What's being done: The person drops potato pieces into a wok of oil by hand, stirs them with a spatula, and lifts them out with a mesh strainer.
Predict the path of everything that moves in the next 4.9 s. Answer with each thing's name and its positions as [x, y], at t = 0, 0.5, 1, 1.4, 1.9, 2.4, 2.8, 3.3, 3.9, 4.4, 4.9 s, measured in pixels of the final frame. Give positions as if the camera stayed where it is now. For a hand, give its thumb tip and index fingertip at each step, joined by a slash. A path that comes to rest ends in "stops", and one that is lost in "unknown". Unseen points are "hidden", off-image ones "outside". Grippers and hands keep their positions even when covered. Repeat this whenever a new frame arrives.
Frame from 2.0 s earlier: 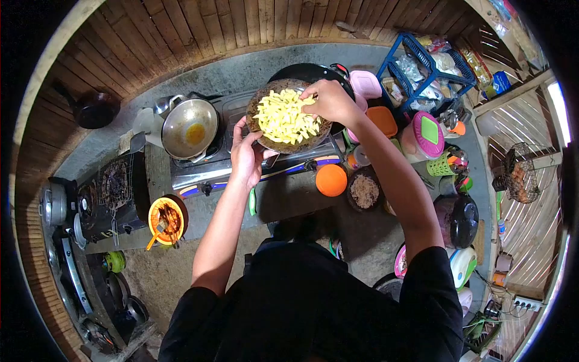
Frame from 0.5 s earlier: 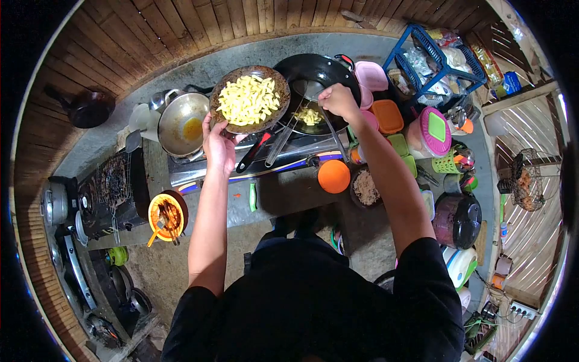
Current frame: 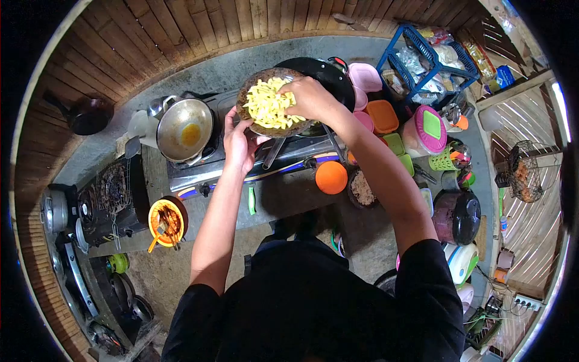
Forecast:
brown plate of potato pieces: [276, 102] [278, 107] [278, 107] [266, 105] [247, 103] [286, 117] [361, 189] [369, 238] [369, 235] [362, 238] [362, 238]
handful of potato pieces: hidden [293, 96] [294, 99] [299, 89] [316, 110] hidden hidden hidden hidden hidden hidden
left hand: [250, 118]/[242, 104] [250, 122]/[243, 107] [250, 121]/[242, 107] [239, 120]/[231, 107] [221, 122]/[211, 110] [253, 130]/[249, 112] [338, 192]/[339, 174] [358, 236]/[357, 225] [363, 238]/[354, 225] [334, 225]/[336, 212] [279, 163]/[276, 146]
right hand: [287, 109]/[280, 90] [295, 99]/[290, 92] [291, 106]/[288, 95] [300, 89]/[300, 86] [315, 105]/[314, 99] [331, 110]/[330, 107] [389, 200]/[390, 192] [383, 249]/[385, 243] [380, 244]/[383, 238] [382, 220]/[388, 214] [340, 158]/[346, 143]

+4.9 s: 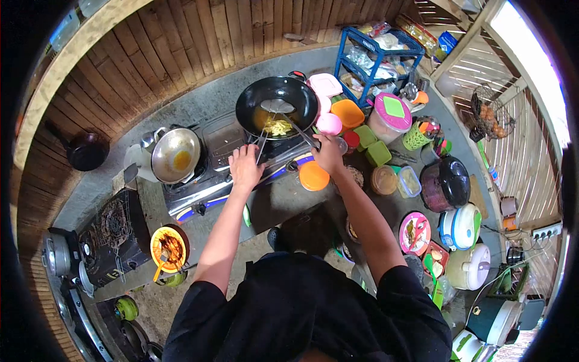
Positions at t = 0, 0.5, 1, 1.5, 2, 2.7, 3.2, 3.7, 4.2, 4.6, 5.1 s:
metal mesh strainer: [277, 106] [275, 106] [274, 108] [271, 110] [261, 103] [250, 95] [243, 100] [248, 96] stops
metal spatula: [299, 130] [294, 124] [299, 127] [306, 134] [309, 120] [300, 128] [312, 113] [300, 114] [288, 123] [311, 108] [289, 116]
left hand: [262, 162]/[256, 147] [248, 154]/[250, 134] [252, 147]/[241, 131] [243, 141]/[237, 136] [233, 144]/[232, 147] [240, 144]/[235, 148] [249, 152]/[239, 151] stops
right hand: [313, 147]/[315, 133] [305, 136]/[301, 125] [320, 138]/[313, 129] [331, 142]/[326, 135] [326, 133]/[326, 127] [315, 130]/[315, 130] [328, 121]/[328, 119] [319, 123]/[316, 122] [303, 125]/[300, 124] [329, 120]/[328, 117] [310, 123]/[307, 121]

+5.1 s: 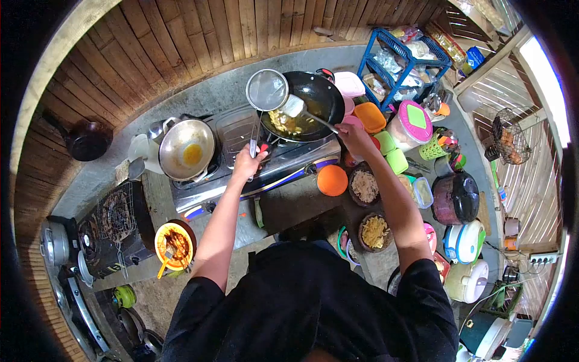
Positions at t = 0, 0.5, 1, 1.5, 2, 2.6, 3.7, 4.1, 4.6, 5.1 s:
metal mesh strainer: [267, 90] [266, 91] [266, 91] [265, 91] [265, 91] [264, 92] [261, 87] [264, 89] [270, 90] [281, 77]
metal spatula: [314, 118] [314, 113] [328, 114] [315, 134] [328, 108] [321, 119] [320, 117] [320, 116] [314, 101] [313, 102]
left hand: [267, 150]/[256, 150] [266, 150]/[257, 149] [266, 151]/[257, 149] [267, 150]/[256, 149] [267, 150]/[257, 150] [267, 150]/[257, 150] [263, 150]/[253, 148] [261, 151]/[252, 150] [261, 151]/[253, 149] [260, 137]/[254, 135]
right hand: [339, 130]/[335, 126] [330, 121]/[329, 116] [353, 133]/[350, 125] [341, 140]/[336, 138] [342, 124]/[343, 118] [351, 137]/[345, 128] [339, 132]/[338, 126] [345, 136]/[342, 128] [341, 130]/[337, 116] [348, 136]/[344, 121]

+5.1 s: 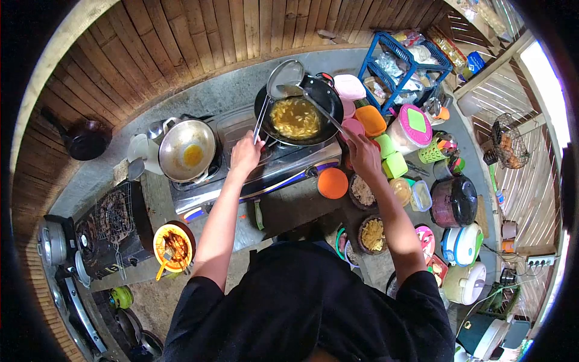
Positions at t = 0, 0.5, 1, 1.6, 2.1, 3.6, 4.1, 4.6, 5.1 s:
metal mesh strainer: [285, 80] [294, 84] [299, 82] [277, 86] [271, 90] stops
metal spatula: [317, 105] [337, 109] [326, 125] [341, 117] [319, 124] [318, 124] [317, 126] [337, 113] [315, 124]
left hand: [262, 139]/[256, 137] [266, 137]/[257, 140] [271, 137]/[263, 140] [261, 145]/[252, 147] [263, 159]/[252, 154] [265, 155]/[254, 152] stops
right hand: [350, 140]/[347, 125] [351, 154]/[354, 137] [346, 167]/[348, 150] [356, 150]/[358, 137] [344, 142]/[344, 140] [342, 136]/[341, 134] [331, 134]/[329, 133] [355, 133]/[357, 128] [342, 140]/[340, 139]

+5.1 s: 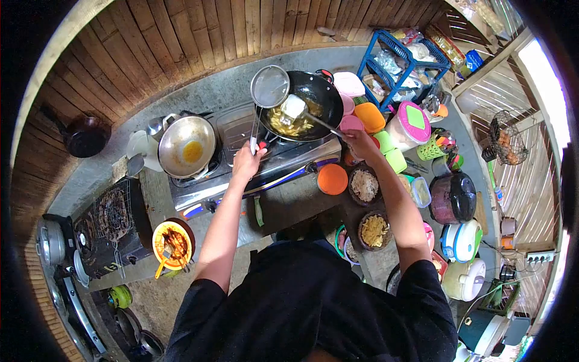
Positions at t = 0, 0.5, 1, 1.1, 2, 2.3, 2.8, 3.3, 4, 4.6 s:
metal spatula: [316, 119] [319, 115] [334, 109] [339, 111] [331, 109] [308, 123] [338, 116] [322, 115] [316, 113] [323, 132]
right hand: [342, 135]/[340, 134] [334, 126]/[335, 122] [356, 128]/[356, 124] [361, 128]/[361, 127] [343, 123]/[344, 120] [329, 135]/[326, 134] [356, 132]/[355, 127] [347, 130]/[345, 125] [341, 130]/[337, 127] [346, 139]/[345, 138]

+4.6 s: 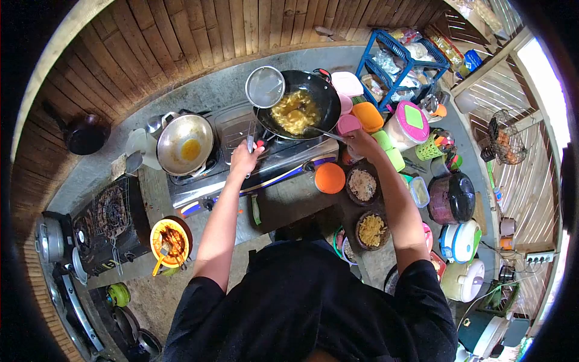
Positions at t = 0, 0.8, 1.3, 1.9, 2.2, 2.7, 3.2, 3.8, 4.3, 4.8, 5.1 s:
metal spatula: [319, 130] [313, 114] [332, 107] [313, 114] [331, 106] [307, 119] [330, 120] [330, 103] [306, 119] [338, 113] [321, 122]
right hand: [342, 138]/[342, 136] [328, 123]/[327, 124] [348, 125]/[350, 120] [341, 129]/[340, 125] [348, 124]/[348, 120] [333, 134]/[331, 130] [351, 133]/[350, 126] [349, 121]/[349, 114] [330, 131]/[329, 126] [354, 134]/[353, 127] [345, 140]/[343, 133]

